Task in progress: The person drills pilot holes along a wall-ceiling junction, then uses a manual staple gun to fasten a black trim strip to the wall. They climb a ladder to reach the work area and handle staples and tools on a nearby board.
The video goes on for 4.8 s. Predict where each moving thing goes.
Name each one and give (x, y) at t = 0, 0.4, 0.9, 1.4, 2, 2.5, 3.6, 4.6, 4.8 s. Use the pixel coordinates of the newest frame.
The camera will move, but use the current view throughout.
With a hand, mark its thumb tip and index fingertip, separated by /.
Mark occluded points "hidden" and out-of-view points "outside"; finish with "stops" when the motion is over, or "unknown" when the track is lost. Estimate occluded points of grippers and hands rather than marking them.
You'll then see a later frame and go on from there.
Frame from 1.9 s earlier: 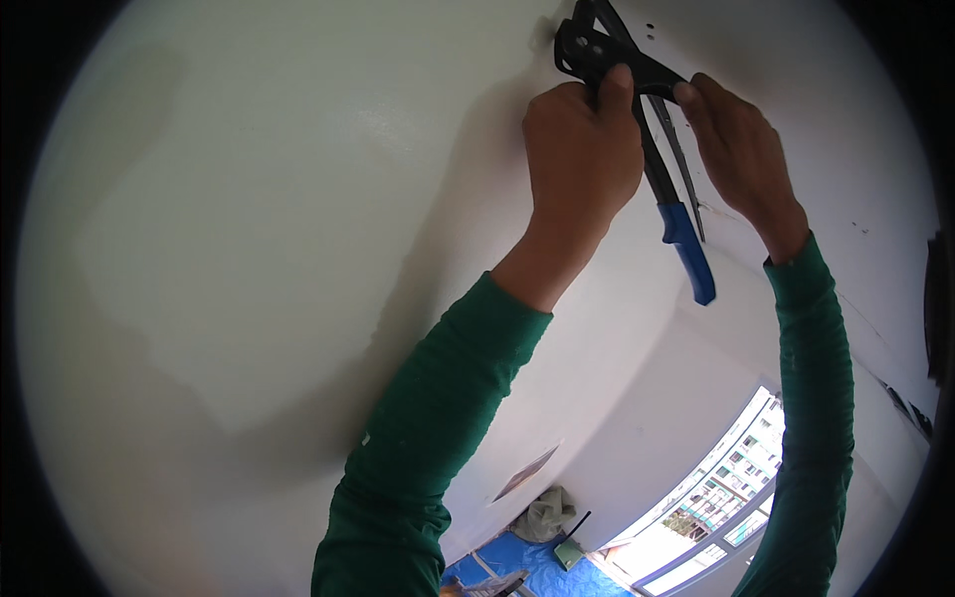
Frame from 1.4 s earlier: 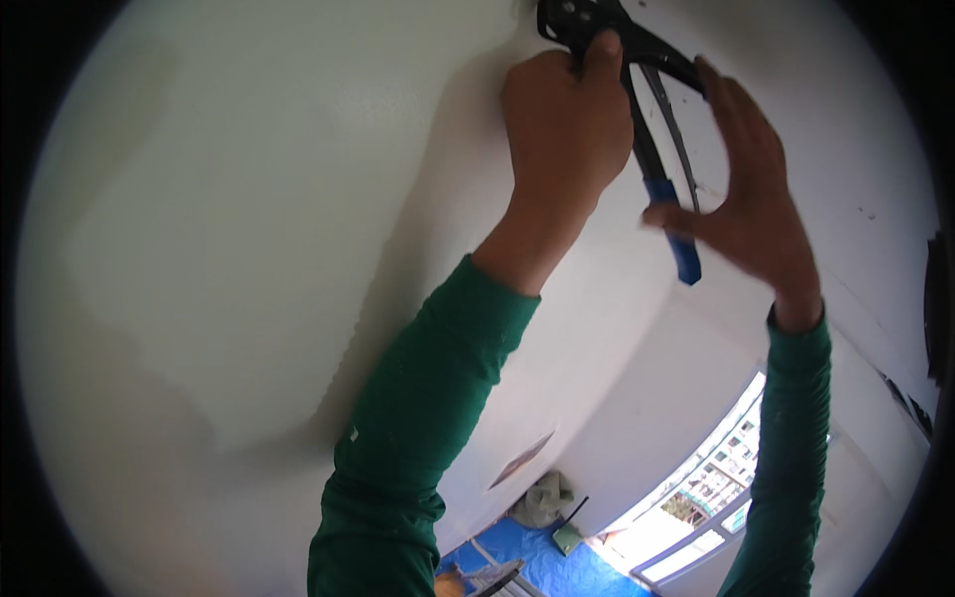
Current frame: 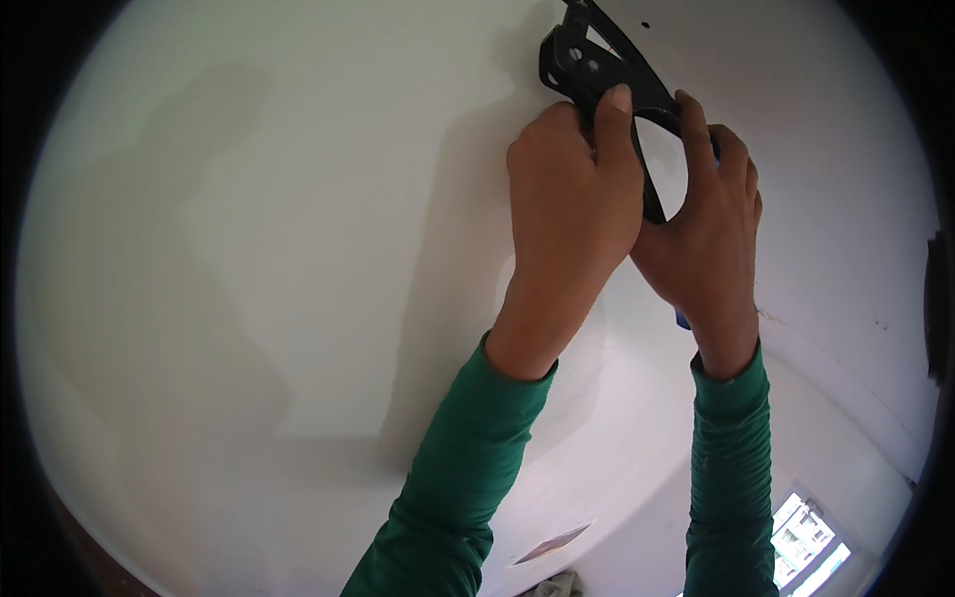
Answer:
black hand riveter with blue grips: (634, 131) (669, 149) (699, 139) (649, 91) (637, 116) (630, 135) (627, 156) (628, 142) (634, 149)
left hand: (618, 100)/(607, 163) (662, 122)/(647, 175) (686, 109)/(667, 161) (631, 58)/(621, 114) (666, 109)/(644, 144) (651, 106)/(635, 165) (664, 146)/(647, 154) (669, 161)/(639, 218) (665, 172)/(636, 233)
right hand: (645, 200)/(685, 100) (674, 212)/(712, 122) (689, 199)/(734, 115) (651, 157)/(698, 80) (638, 180)/(677, 111) (655, 204)/(687, 123) (664, 227)/(694, 183) (644, 246)/(702, 154) (637, 283)/(696, 165)

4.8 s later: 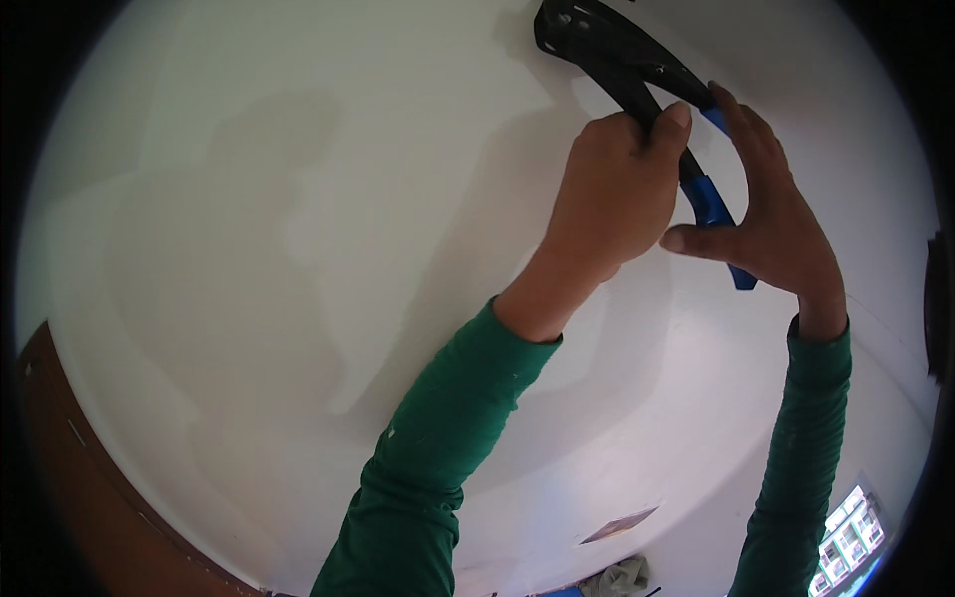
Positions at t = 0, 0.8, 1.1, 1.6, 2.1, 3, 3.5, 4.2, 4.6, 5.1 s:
black hand riveter with blue grips: (648, 93) (647, 85) (651, 74) (648, 71) (657, 58) (656, 72) (660, 66) (662, 79) (654, 62) (651, 46)
left hand: (678, 109)/(663, 180) (661, 88)/(659, 156) (666, 74)/(662, 146) (674, 73)/(665, 136) (683, 58)/(690, 110) (686, 66)/(668, 130) (686, 72)/(681, 131) (692, 78)/(669, 132) (670, 58)/(666, 121) (675, 51)/(667, 108)
right hand: (678, 237)/(722, 104) (700, 151)/(733, 87) (715, 185)/(731, 72) (715, 150)/(723, 64) (723, 108)/(714, 72) (703, 176)/(729, 83) (697, 152)/(729, 72) (700, 140)/(726, 82) (711, 150)/(723, 54) (713, 124)/(699, 52)

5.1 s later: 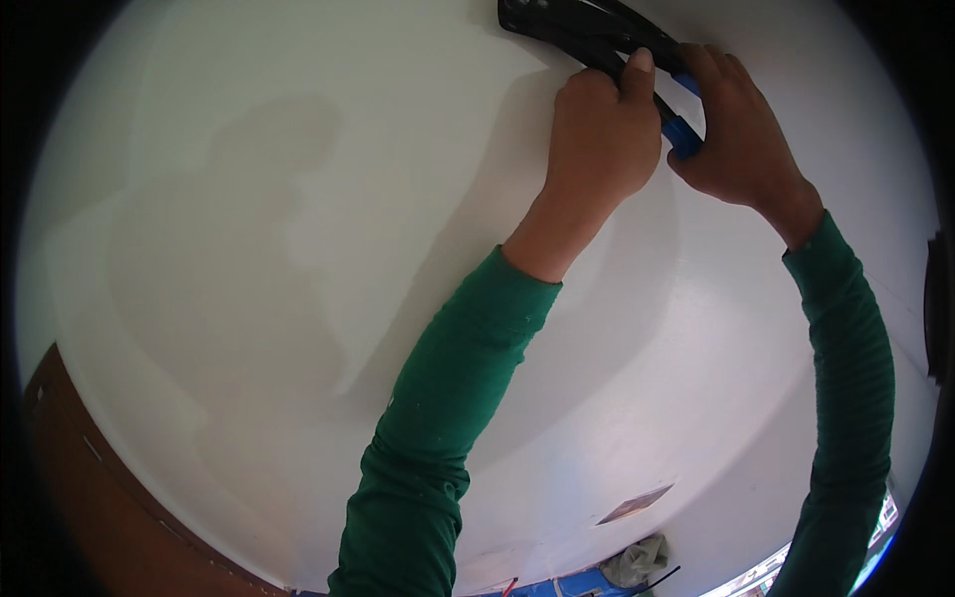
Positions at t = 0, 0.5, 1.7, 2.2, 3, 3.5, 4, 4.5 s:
black hand riveter with blue grips: (615, 54) (631, 60) (638, 63) (632, 115) (655, 521) (653, 523) (692, 539) (674, 566)
thin spent rivet stem: hidden hidden hidden hidden hidden (648, 471) (685, 485) hidden
left hand: (639, 60)/(635, 124) (660, 71)/(658, 131) (693, 42)/(695, 65) (722, 123)/(690, 150) (514, 580)/(514, 596) (572, 517)/(566, 539) (672, 473)/(671, 485) (594, 525)/(582, 539)
right hand: (690, 133)/(671, 55) (711, 132)/(688, 66) (722, 128)/(729, 96) (687, 164)/(706, 107) (637, 586)/(627, 538) (648, 579)/(645, 562) (689, 574)/(680, 572) outside/(669, 596)

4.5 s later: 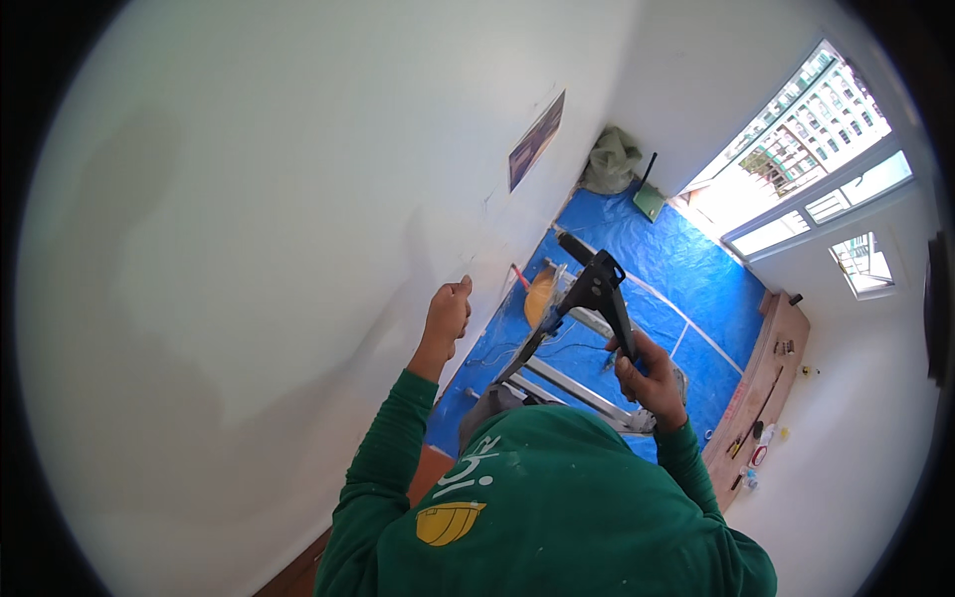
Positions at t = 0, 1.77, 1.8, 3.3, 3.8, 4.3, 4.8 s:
black hand riveter with blue grips: (592, 303) (538, 361) (534, 355) hidden hidden hidden hidden
left hand: (469, 277)/(472, 295) (464, 319)/(463, 304) (461, 313)/(458, 300) unknown
right hand: (617, 360)/(608, 350) (599, 403)/(569, 399) (596, 403)/(566, 400) unknown

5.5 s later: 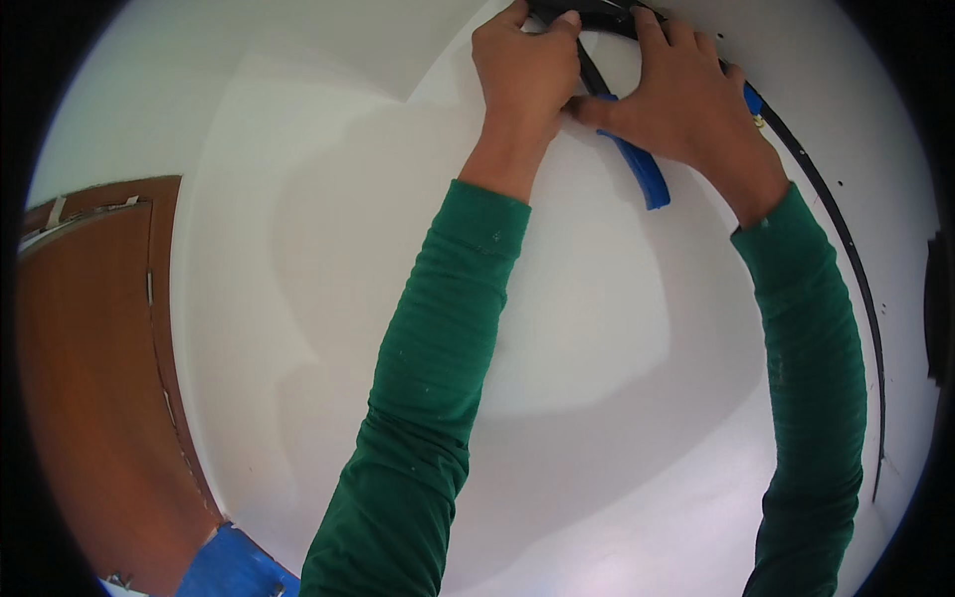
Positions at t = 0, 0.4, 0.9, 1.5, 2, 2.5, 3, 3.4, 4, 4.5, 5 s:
black hand riveter with blue grips: (600, 42) (607, 48) (608, 45) (634, 63) (643, 71) (642, 71) (639, 70) (610, 49) (570, 43) (638, 66) (642, 77)
left hand: (573, 15)/(560, 10) (569, 19)/(539, 9) (574, 15)/(531, 12) (604, 93)/(643, 27) (601, 111)/(639, 40) (606, 100)/(627, 58) (612, 88)/(624, 55) (611, 110)/(624, 74) (525, 89)/(559, 73) (595, 89)/(606, 64) (606, 85)/(637, 18)
right hand: (582, 112)/(666, 18) (625, 148)/(647, 21) (652, 151)/(679, 41) (655, 131)/(688, 55) (660, 146)/(713, 68) (665, 142)/(689, 78) (661, 119)/(682, 78) (649, 133)/(689, 49) (663, 57)/(671, 29) (642, 167)/(734, 71) (654, 145)/(705, 73)

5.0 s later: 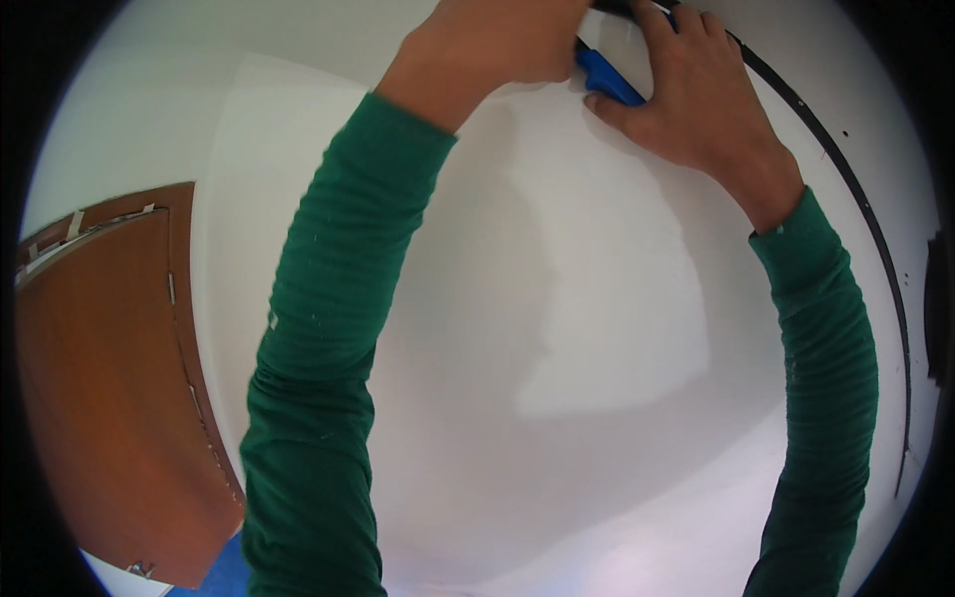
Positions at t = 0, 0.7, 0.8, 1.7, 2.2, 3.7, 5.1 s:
black hand riveter with blue grips: (594, 33) (603, 57) (604, 55) (578, 13) (528, 11) (647, 133) hidden
left hand: (557, 47)/outside (569, 40)/outside (565, 35)/outside (560, 25)/outside (511, 42)/(516, 25) (556, 139)/(546, 82) outside
right hand: (618, 100)/(663, 19) (642, 102)/(682, 41) (629, 83)/(669, 25) (626, 82)/outside outside/(660, 3) (741, 224)/(746, 137) unknown

